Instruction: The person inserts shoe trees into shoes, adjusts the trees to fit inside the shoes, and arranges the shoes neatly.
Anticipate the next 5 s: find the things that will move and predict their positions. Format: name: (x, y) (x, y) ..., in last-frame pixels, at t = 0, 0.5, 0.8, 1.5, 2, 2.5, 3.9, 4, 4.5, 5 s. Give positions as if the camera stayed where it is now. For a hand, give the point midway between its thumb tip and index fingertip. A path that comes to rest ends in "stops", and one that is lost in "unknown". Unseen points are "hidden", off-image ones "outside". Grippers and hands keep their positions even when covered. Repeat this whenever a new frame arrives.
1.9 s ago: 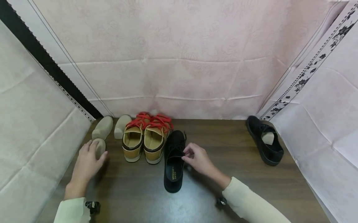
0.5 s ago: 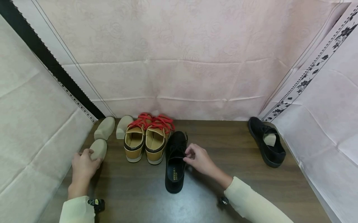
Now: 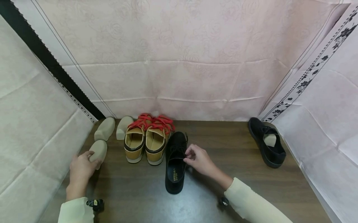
beige foam shoe tree: (98, 151) (99, 151) (99, 150) (98, 143) (101, 138) (107, 134) (138, 136) (140, 137) (147, 144) (152, 150)
left hand: (94, 156) (94, 157) (94, 156) (92, 152) (96, 146) (100, 142) (128, 140) (130, 140) (137, 145) (142, 149)

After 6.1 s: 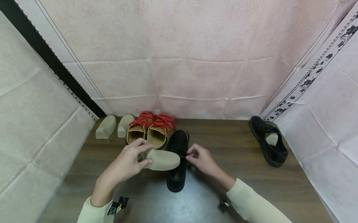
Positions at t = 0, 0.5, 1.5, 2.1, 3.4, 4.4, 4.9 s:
beige foam shoe tree: (162, 160) (166, 165) (174, 168) (176, 169) (178, 170) (179, 168) (180, 166)
left hand: (154, 155) (161, 159) (173, 168) (176, 170) (178, 167) (180, 165) (180, 161)

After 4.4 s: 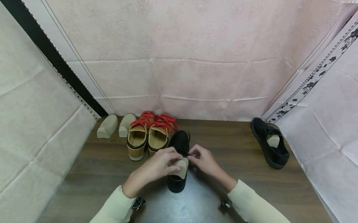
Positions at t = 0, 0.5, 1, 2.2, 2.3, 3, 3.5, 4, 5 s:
beige foam shoe tree: (181, 168) (181, 166) (182, 165) (182, 163) (181, 163) (181, 162) stops
left hand: (181, 165) (181, 162) (181, 161) (181, 158) (181, 158) (182, 157) (181, 155) stops

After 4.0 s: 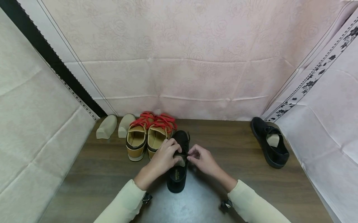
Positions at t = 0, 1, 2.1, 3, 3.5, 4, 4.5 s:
beige foam shoe tree: (180, 161) (180, 160) (177, 159) (177, 159) (181, 159) (189, 158) (197, 157)
black lace-up shoe: (178, 160) (178, 160) (178, 160) (178, 161) (181, 161) (189, 161) (196, 160)
left hand: (180, 156) (179, 154) (169, 148) (159, 148) (158, 148) (166, 150) (174, 152)
right hand: (187, 156) (187, 156) (176, 180) (176, 183) (180, 182) (190, 180) (198, 179)

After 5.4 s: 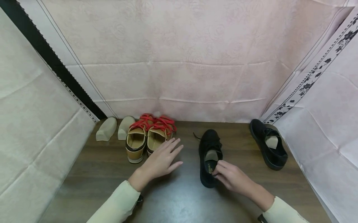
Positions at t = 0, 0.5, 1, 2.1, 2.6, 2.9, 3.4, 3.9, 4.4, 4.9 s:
beige foam shoe tree: (211, 156) (219, 154) (226, 152) (240, 146) (247, 143) (249, 142) (251, 142) (253, 142) stops
black lace-up shoe: (210, 158) (218, 156) (224, 154) (238, 149) (244, 146) (246, 146) (248, 145) (250, 145) stops
right hand: (213, 177) (220, 174) (228, 171) (245, 162) (250, 159) (255, 159) (260, 158) (263, 158) (266, 158) (266, 158)

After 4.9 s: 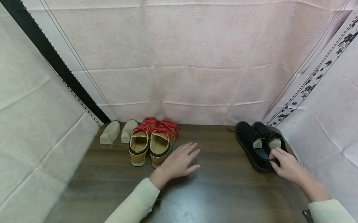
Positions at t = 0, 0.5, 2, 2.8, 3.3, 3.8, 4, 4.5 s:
left hand: (199, 157) (191, 155) (164, 154) (156, 156) stops
right hand: (270, 161) (264, 161) (225, 154) (210, 154) (204, 153) (198, 154) (195, 153) (188, 153)

